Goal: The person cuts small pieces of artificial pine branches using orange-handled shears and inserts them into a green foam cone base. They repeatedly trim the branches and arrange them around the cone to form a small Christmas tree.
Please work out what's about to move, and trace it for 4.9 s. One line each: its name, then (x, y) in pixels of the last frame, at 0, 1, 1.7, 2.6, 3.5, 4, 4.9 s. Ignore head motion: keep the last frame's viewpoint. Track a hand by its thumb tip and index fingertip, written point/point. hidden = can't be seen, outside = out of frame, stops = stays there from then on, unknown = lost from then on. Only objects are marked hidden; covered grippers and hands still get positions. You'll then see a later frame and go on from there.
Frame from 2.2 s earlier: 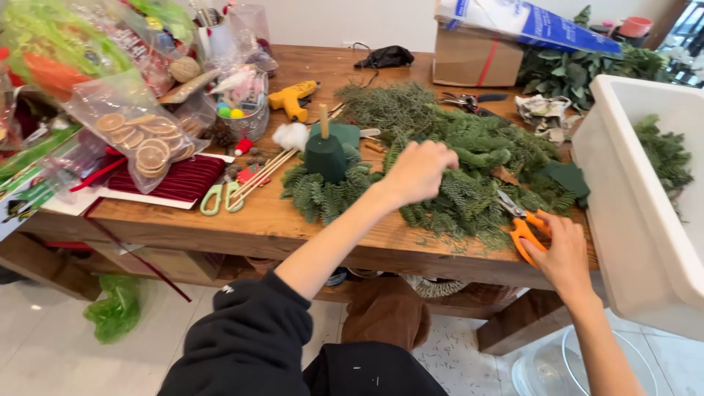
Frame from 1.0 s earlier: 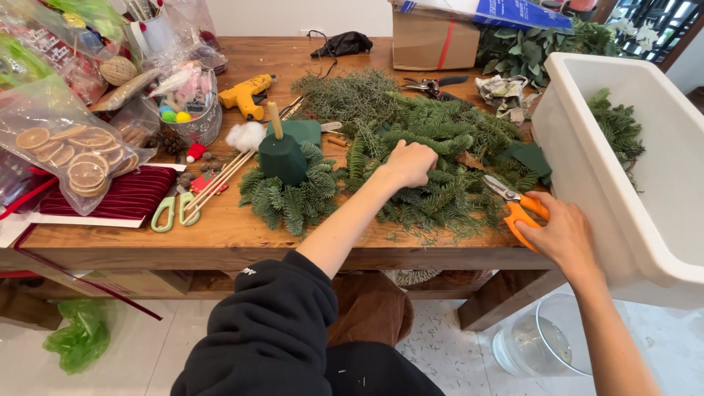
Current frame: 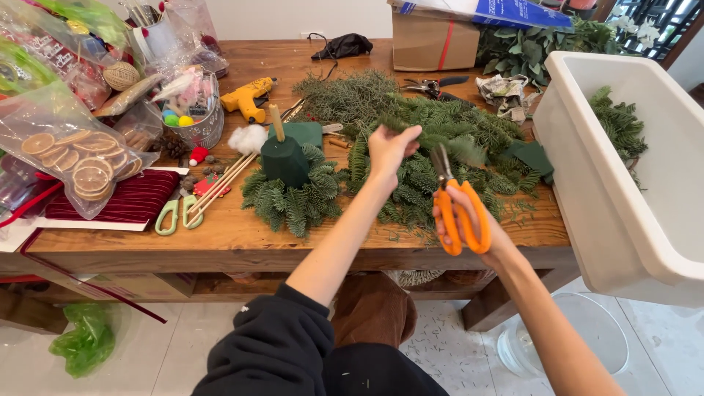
orange-handled shears: (455, 206) (446, 207) (444, 208) (450, 205) (482, 217) (481, 218) (495, 207)
forked pine branch: (445, 143) (454, 165) (453, 169) hidden hidden hidden hidden
small pine sprig: hidden hidden hidden (398, 137) (436, 170) (430, 169) (438, 162)
left hand: (421, 129)/(409, 127) (423, 158)/(416, 158) (426, 154)/(416, 155) (407, 144)/(402, 136) (431, 161)/(438, 153) (429, 161)/(433, 153) (423, 154)/(431, 144)
right hand: (445, 187)/(433, 195) (433, 187)/(425, 201) (433, 186)/(424, 202) (440, 190)/(435, 202) (458, 237)/(476, 208) (455, 230)/(470, 213) (481, 200)/(480, 217)

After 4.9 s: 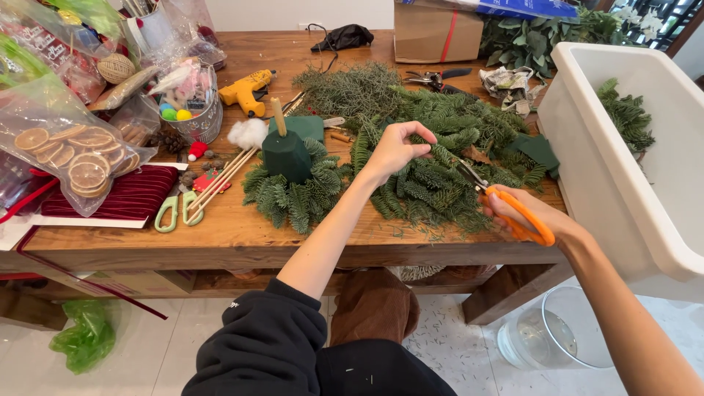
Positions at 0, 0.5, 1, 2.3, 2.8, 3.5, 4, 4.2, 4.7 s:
orange-handled shears: (502, 201) (499, 199) (498, 192) (502, 183) (500, 200) stops
small pine sprig: (442, 155) (444, 156) (440, 155) (410, 151) (409, 163) (338, 159) (335, 176) (330, 178) (327, 178)
left hand: (427, 147)/(435, 137) (433, 150)/(443, 141) (431, 148)/(441, 140) (410, 139)/(407, 143) (415, 181)/(407, 176) (302, 133)/(280, 130) (294, 129)/(287, 132) (297, 129)/(292, 132) (295, 127)/(294, 132)
right hand: (487, 194)/(485, 212) (480, 193)/(484, 210) (479, 195)/(486, 204) (481, 192)/(507, 171) (406, 167)/(404, 177) (334, 166)/(340, 154) (332, 185)/(332, 175) (328, 191)/(330, 181) (327, 191)/(328, 183)

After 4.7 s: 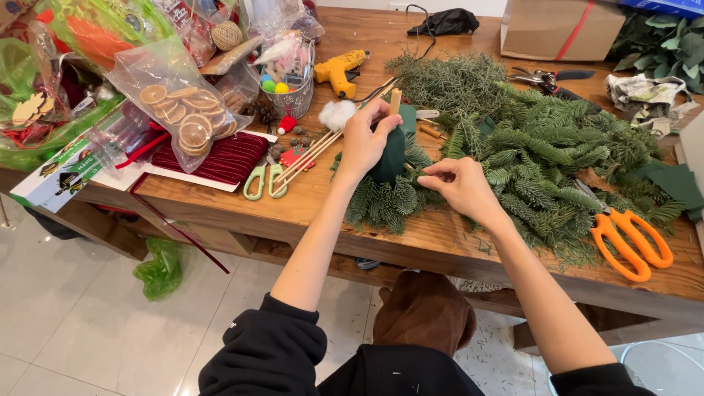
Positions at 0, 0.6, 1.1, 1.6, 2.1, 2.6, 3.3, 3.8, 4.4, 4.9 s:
orange-handled shears: (619, 231) (619, 231) (619, 231) (619, 231) (619, 231) (619, 231) (617, 230) (616, 232) (631, 247) (631, 247)
small pine sprig: (421, 173) (414, 168) (411, 163) (416, 165) hidden hidden hidden hidden hidden hidden
short pine sprig: hidden hidden hidden hidden hidden hidden hidden hidden (587, 195) (540, 185)
left hand: (400, 114)/(398, 119) (401, 113)/(397, 120) (400, 113)/(395, 120) (398, 114)/(395, 119) (397, 116)/(394, 118) (404, 100)/(400, 109) (412, 99)/(398, 120) (395, 99)/(387, 104) (448, 107)/(456, 97) (568, 181)/(566, 180)
right hand: (420, 186)/(420, 177) (412, 174)/(413, 166) (406, 170)/(408, 162) (433, 173)/(431, 170) (420, 185)/(426, 170) (485, 199)/(465, 193) (613, 242)/(609, 230) (618, 237)/(621, 221) (592, 205)/(601, 199) (593, 214)/(597, 206)

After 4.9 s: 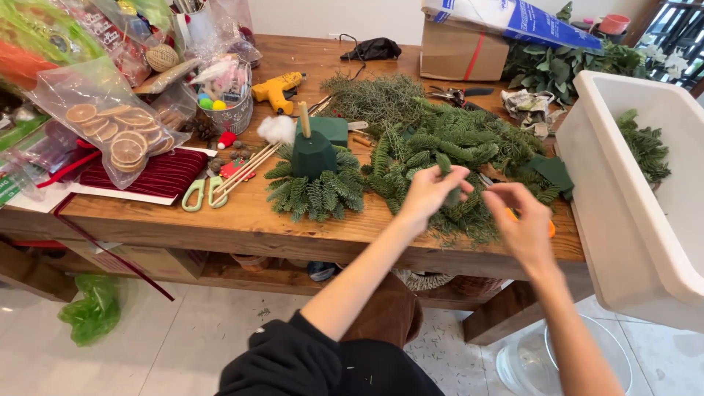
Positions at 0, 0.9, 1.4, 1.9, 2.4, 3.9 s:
short pine sprig: (447, 176) (421, 168) (454, 175) (465, 173) stops
left hand: (466, 170)/(466, 171) (430, 169)/(429, 171) (446, 174)/(447, 171) (471, 177)/(466, 172) (465, 178)/(464, 172) (465, 182)/(471, 172)
right hand: (485, 195)/(488, 188) (506, 217)/(513, 202) (477, 229)/(503, 206) (478, 219)/(491, 211) (480, 222)/(493, 220) (489, 224)/(497, 225)

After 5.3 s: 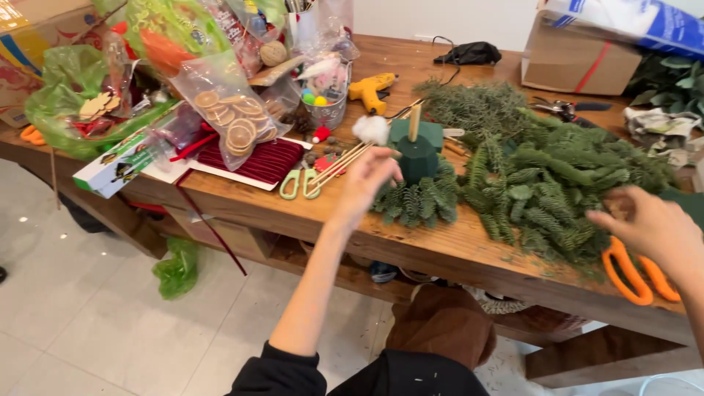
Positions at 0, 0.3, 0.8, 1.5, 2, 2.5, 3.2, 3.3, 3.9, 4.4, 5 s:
short pine sprig: (387, 167) (372, 167) (379, 174) (383, 172) (386, 169) (383, 175) (384, 173) (384, 173) (376, 176) hidden hidden
left hand: (396, 164)/(401, 158) (380, 167)/(383, 164) (391, 176)/(393, 172) (389, 176)/(390, 176) (394, 170)/(394, 169) (388, 177)/(388, 172) (389, 176)/(390, 173) (390, 175)/(390, 172) (355, 170)/(362, 164) (372, 175)/(374, 171) (371, 159)/(374, 153)
right hand: (584, 216)/(613, 201) (460, 154)/(466, 133) (411, 136)/(418, 120) (415, 131)/(417, 127) (416, 131)/(417, 126) (415, 131)/(417, 128) (416, 132)/(417, 128) (416, 132)/(417, 128) (416, 132)/(418, 128) (408, 127)/(407, 117) (516, 136)/(508, 125)

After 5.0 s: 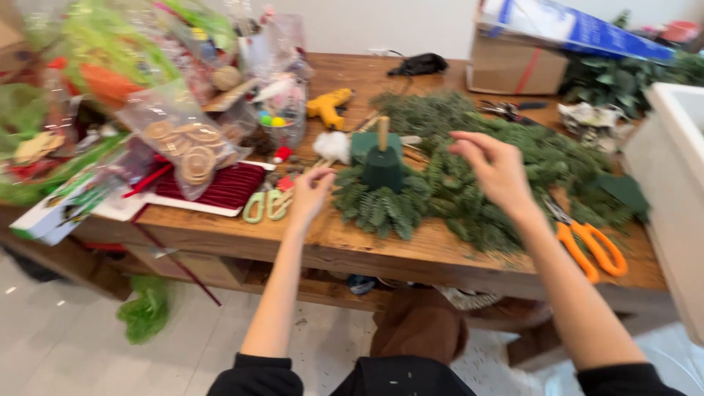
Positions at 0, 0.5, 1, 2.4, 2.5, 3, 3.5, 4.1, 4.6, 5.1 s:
orange-handled shears: (579, 238) (571, 239) (584, 235) (624, 229) (623, 231) (613, 227) (634, 234) (636, 233) (632, 235) (621, 240)
bushy pine branch: hidden (508, 201) (518, 206) (528, 217) hidden hidden hidden hidden hidden hidden
large pine branch: hidden hidden hidden (549, 165) (549, 165) (543, 167) (588, 161) (541, 172) (550, 170) (550, 170)
left hand: (332, 175)/(334, 169) (498, 194)/(502, 189) (509, 199)/(515, 191) (515, 183)/(515, 178) (533, 178)/(532, 169) (542, 177)/(548, 167) (557, 140)/(559, 133) (495, 166)/(510, 170) (528, 175)/(526, 174) (523, 185)/(529, 169)
right hand: (460, 143)/(452, 133) (570, 264)/(590, 230) (589, 256)/(598, 224) (599, 243)/(624, 226) (597, 243)/(624, 226) (590, 240)/(616, 223) (608, 245)/(634, 228) (609, 246)/(636, 228) (607, 246)/(634, 229) (592, 244)/(615, 223)

